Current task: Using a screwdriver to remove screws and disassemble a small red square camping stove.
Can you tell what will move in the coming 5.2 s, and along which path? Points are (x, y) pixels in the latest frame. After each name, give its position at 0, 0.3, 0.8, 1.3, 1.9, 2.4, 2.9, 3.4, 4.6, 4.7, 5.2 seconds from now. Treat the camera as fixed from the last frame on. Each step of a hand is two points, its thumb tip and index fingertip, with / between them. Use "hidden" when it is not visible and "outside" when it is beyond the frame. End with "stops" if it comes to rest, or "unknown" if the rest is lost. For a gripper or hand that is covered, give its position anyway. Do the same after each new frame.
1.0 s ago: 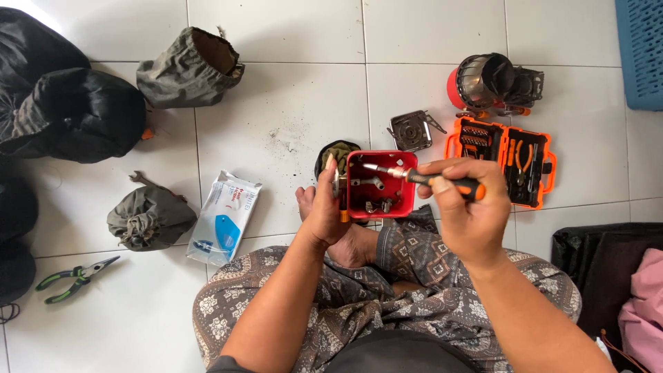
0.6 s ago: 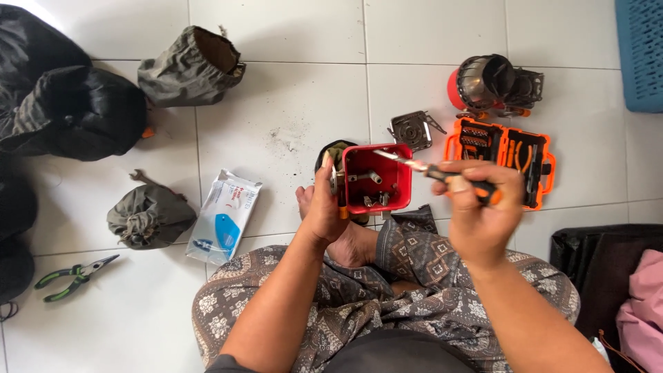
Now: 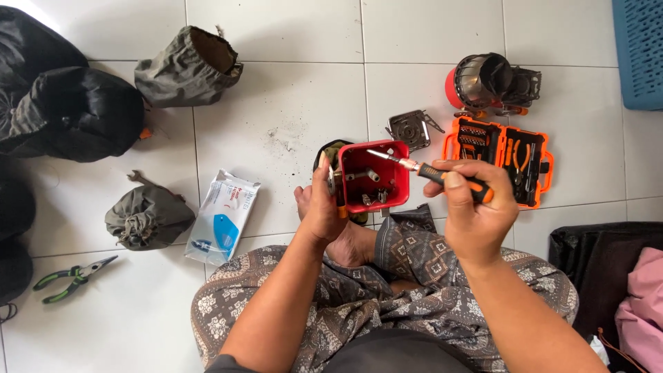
red square camping stove body: (372, 177) (371, 176) (367, 170) (369, 167) (351, 161) (359, 170) (346, 163) (349, 177) (364, 174) (364, 174) (354, 175)
black and orange screwdriver: (433, 174) (428, 175) (431, 170) (425, 180) (411, 202) (422, 205) (435, 180) (486, 177) (418, 228) (424, 222) (471, 206)
left hand: (349, 196)/(324, 154) (348, 196)/(323, 157) (315, 164)/(332, 161) (336, 154)/(335, 163) (318, 155)/(343, 129) (330, 181)/(352, 146) (298, 165)/(330, 152) (294, 163)/(344, 152) (308, 169)/(346, 149) (312, 170)/(347, 150) (297, 167)/(346, 151)
right hand: (452, 173)/(455, 173) (447, 173)/(450, 174) (446, 168)/(450, 169) (422, 185)/(420, 185) (406, 205)/(406, 202) (420, 200)/(419, 198) (460, 169)/(467, 164) (561, 141)/(518, 143) (402, 221)/(404, 221) (409, 214)/(409, 214) (497, 203)/(493, 197)

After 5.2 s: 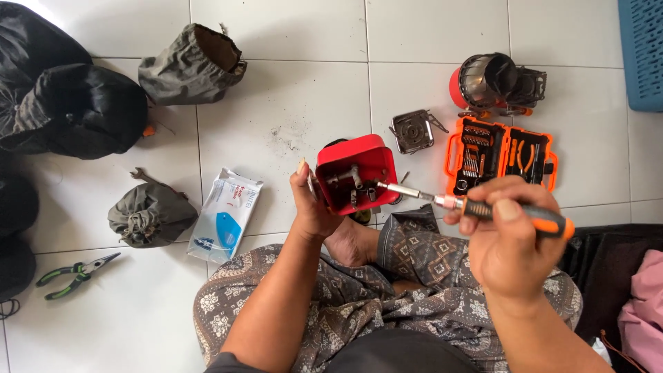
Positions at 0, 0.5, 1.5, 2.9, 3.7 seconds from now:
red square camping stove body: (356, 175) (357, 174) (375, 175) (313, 132) (288, 130)
black and orange screwdriver: (474, 208) (454, 246) (400, 236) (471, 150) (409, 198)
left hand: (299, 167)/(349, 151) (297, 165)/(349, 151) (350, 195)/(326, 160) (276, 148)/(296, 125) (269, 127)/(269, 122)
right hand: (501, 206)/(498, 199) (455, 247)/(460, 240) (380, 228)/(385, 226) (475, 143)/(487, 146) (420, 195)/(417, 193)

